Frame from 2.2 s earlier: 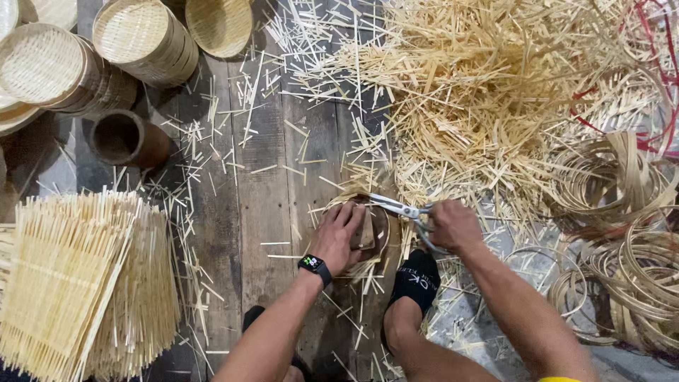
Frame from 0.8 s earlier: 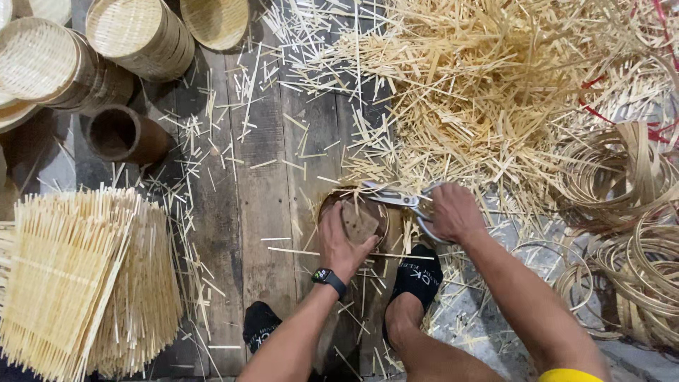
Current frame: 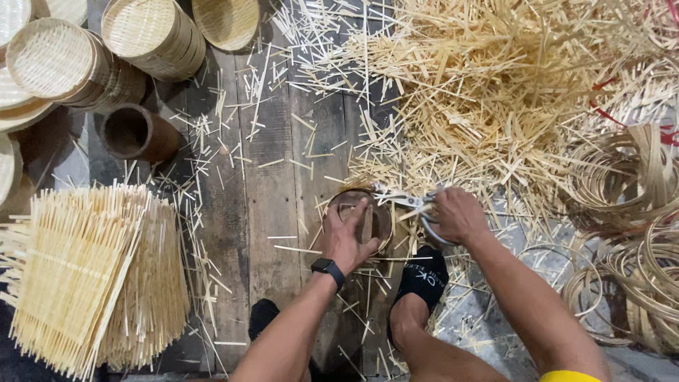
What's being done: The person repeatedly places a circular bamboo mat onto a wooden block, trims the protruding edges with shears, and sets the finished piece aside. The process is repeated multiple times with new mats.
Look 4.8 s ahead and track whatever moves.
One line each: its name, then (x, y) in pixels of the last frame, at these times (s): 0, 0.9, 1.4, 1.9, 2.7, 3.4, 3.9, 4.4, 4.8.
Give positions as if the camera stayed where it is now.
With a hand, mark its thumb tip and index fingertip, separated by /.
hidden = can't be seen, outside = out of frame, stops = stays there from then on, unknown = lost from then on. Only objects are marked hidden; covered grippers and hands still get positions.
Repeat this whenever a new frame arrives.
metal shears: (418, 203) (422, 212) (415, 211) (484, 185) stops
round wooden mold block: (359, 221) (365, 227) (364, 229) (365, 232) (371, 239) (369, 230) (382, 230) (400, 237) (402, 242)
small round bamboo tray: (359, 223) (363, 230) (363, 231) (365, 233) (370, 240) (369, 234) (364, 223) (329, 225) (327, 214)
left hand: (376, 244)/(363, 198) (364, 253)/(369, 206) (351, 252)/(383, 219) (356, 204)/(350, 195) (337, 228)/(333, 231) (350, 251)/(356, 252) (360, 236)/(355, 223) (298, 204)/(301, 206) (309, 206)/(296, 194)
right hand: (426, 217)/(444, 200) (426, 226)/(446, 209) (426, 221)/(441, 213) (472, 207)/(510, 190) (399, 237)/(404, 241) (393, 246)/(393, 250) (379, 247)/(395, 223) (411, 246)/(409, 232) (412, 249)/(412, 244)

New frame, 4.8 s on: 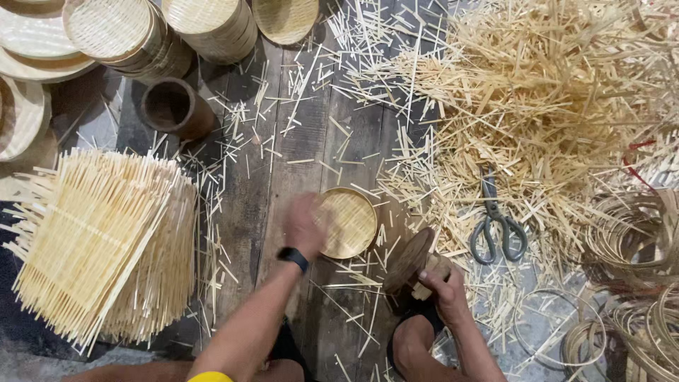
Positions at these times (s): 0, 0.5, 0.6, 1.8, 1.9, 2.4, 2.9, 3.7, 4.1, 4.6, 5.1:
round wooden mold block: (416, 265) (415, 268) (414, 268) (385, 234) (381, 235) (367, 247) hidden hidden hidden hidden hidden
small round bamboo tray: (345, 223) (290, 104) (281, 96) (286, 90) stops
woven bamboo mat: (90, 242) (90, 242) (90, 242) (85, 234) (77, 235) (250, 182) (383, 242) (388, 239) stops
thin bamboo ring: (559, 327) (559, 327) (559, 327) (559, 327) (559, 327) (559, 327) (559, 327) (586, 343) (555, 367) outside (384, 318)
left hand: (329, 212)/(317, 197) (298, 151)/(303, 140) (291, 137)/(294, 126) (119, 274)/(86, 242) (103, 276)/(75, 245) (251, 260)/(272, 243) (344, 239)/(318, 222) (307, 213)/(275, 189) (518, 342)/(532, 312) (432, 284)/(424, 362) (340, 231)/(373, 245)
right hand: (425, 275)/(424, 269) (424, 281)/(422, 268) (424, 280)/(421, 264) (404, 245)/(405, 239) (408, 248)/(408, 239) (454, 247)/(414, 238) (418, 251)/(421, 244) (563, 374)/(569, 365) (606, 371)/(599, 330) outside (388, 346)/(409, 338)

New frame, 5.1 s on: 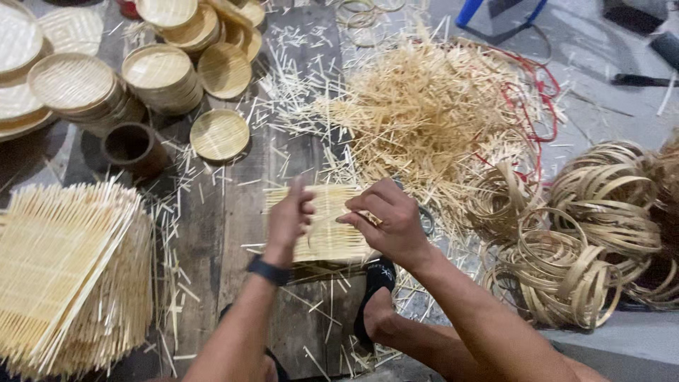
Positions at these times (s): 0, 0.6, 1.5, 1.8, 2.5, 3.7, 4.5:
metal shears: (421, 216) (421, 216) (421, 216) (421, 216) (421, 216) (421, 216) (411, 205)
woven bamboo mat: (324, 223) (324, 223) (324, 223) (324, 223) (324, 223) (335, 213) (334, 208)
thin bamboo ring: (334, 221) (329, 227) (332, 216) (327, 218) (330, 218) (324, 203) (335, 203)
left hand: (296, 179)/(317, 198) (285, 187)/(296, 200) (300, 210)/(297, 207) (296, 221)/(291, 217) (299, 222)/(292, 218) (320, 191)/(319, 193) (330, 208)/(324, 193)
right hand: (340, 222)/(350, 213) (373, 180)/(359, 204) (360, 213)/(363, 211) (357, 217)/(360, 211) (358, 214)/(360, 209) (319, 255)/(317, 218) (403, 170)/(403, 170)

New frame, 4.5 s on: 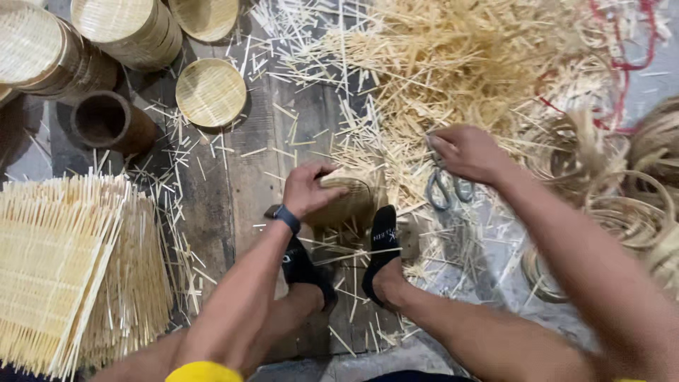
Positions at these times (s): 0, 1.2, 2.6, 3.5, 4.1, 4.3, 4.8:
metal shears: (443, 172) (413, 214) (388, 196) (397, 201) (381, 195) (395, 196) (392, 194)
round wooden mold block: hidden (339, 200) (352, 207) (344, 209) stops
woven bamboo mat: (345, 196) (340, 205) (349, 210) stops
left hand: (341, 193)/(333, 175) (351, 223)/(325, 181) (355, 229)/(344, 186) (351, 242)/(348, 184) (335, 234)/(360, 191) (356, 231)/(344, 185) (344, 234)/(352, 192)
right hand: (433, 143)/(433, 140) (397, 212)/(396, 227) (402, 206)/(420, 196) (407, 205)/(418, 195) (398, 210)/(412, 187) (407, 204)/(415, 195) (399, 208)/(411, 189)

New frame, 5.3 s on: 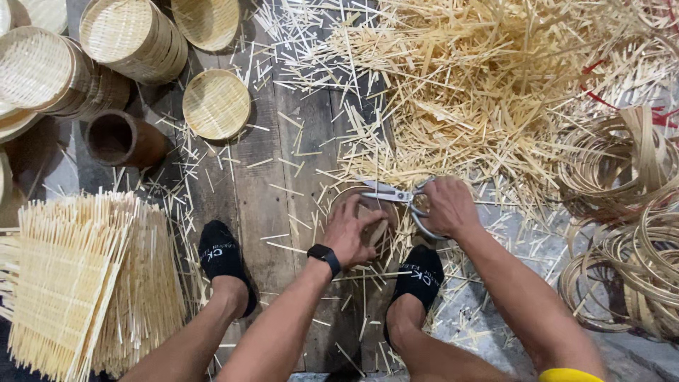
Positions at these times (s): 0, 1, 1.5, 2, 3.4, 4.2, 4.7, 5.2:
metal shears: (405, 197) (488, 191) stops
round wooden mold block: (361, 221) (373, 232) (373, 232) (373, 232) (426, 238) (447, 246) (364, 226) (360, 222)
woven bamboo mat: (361, 223) (377, 232) (369, 232) (373, 230) (330, 213) (218, 104) (223, 92) (223, 92)
thin bamboo ring: (360, 222) (377, 230) (369, 231) (373, 230) (330, 213) (218, 104) (223, 92) (223, 92)
left hand: (370, 256)/(383, 217) (373, 198)/(373, 193) (338, 199)/(337, 201) (343, 226)/(337, 226) (325, 210)/(305, 191) (232, 149)/(233, 129) (338, 210)/(341, 213) (140, 253)/(77, 245)
right hand: (421, 213)/(437, 197) (406, 223)/(408, 217) (400, 229)/(408, 227) (405, 223)/(405, 227) (440, 239)/(430, 224) (463, 249)/(453, 236) (405, 215)/(383, 212) (382, 221)/(381, 223)

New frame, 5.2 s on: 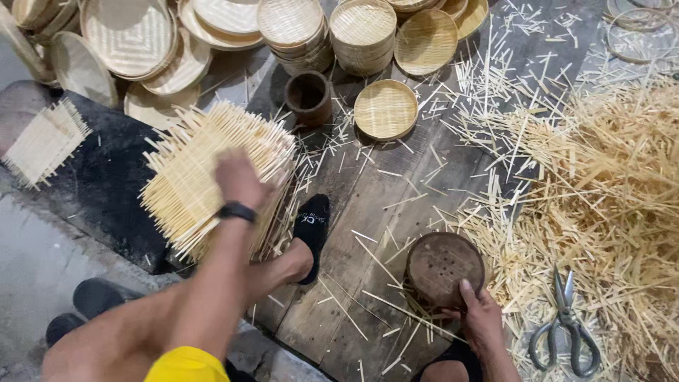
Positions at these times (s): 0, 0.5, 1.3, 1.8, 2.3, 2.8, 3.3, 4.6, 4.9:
woven bamboo mat: (212, 175) (224, 129) (438, 267) (434, 258) (465, 262) stops
thin bamboo ring: hidden hidden hidden outside outside outside (582, 324) (463, 262) (460, 262)
left hand: (277, 186)/(245, 153) (243, 143)/(246, 144) (406, 244)/(400, 237) (415, 244)/(395, 214) (437, 226)/(409, 184) (500, 255)/(484, 218) (533, 239)/(528, 264) (430, 237)/(431, 228) (430, 237)/(427, 230)
right hand: (466, 283)/(459, 284) (487, 278)/(482, 278) (480, 286)/(484, 281) outside outside outside outside/(663, 335) (504, 277)/(513, 275) (501, 278)/(508, 277)

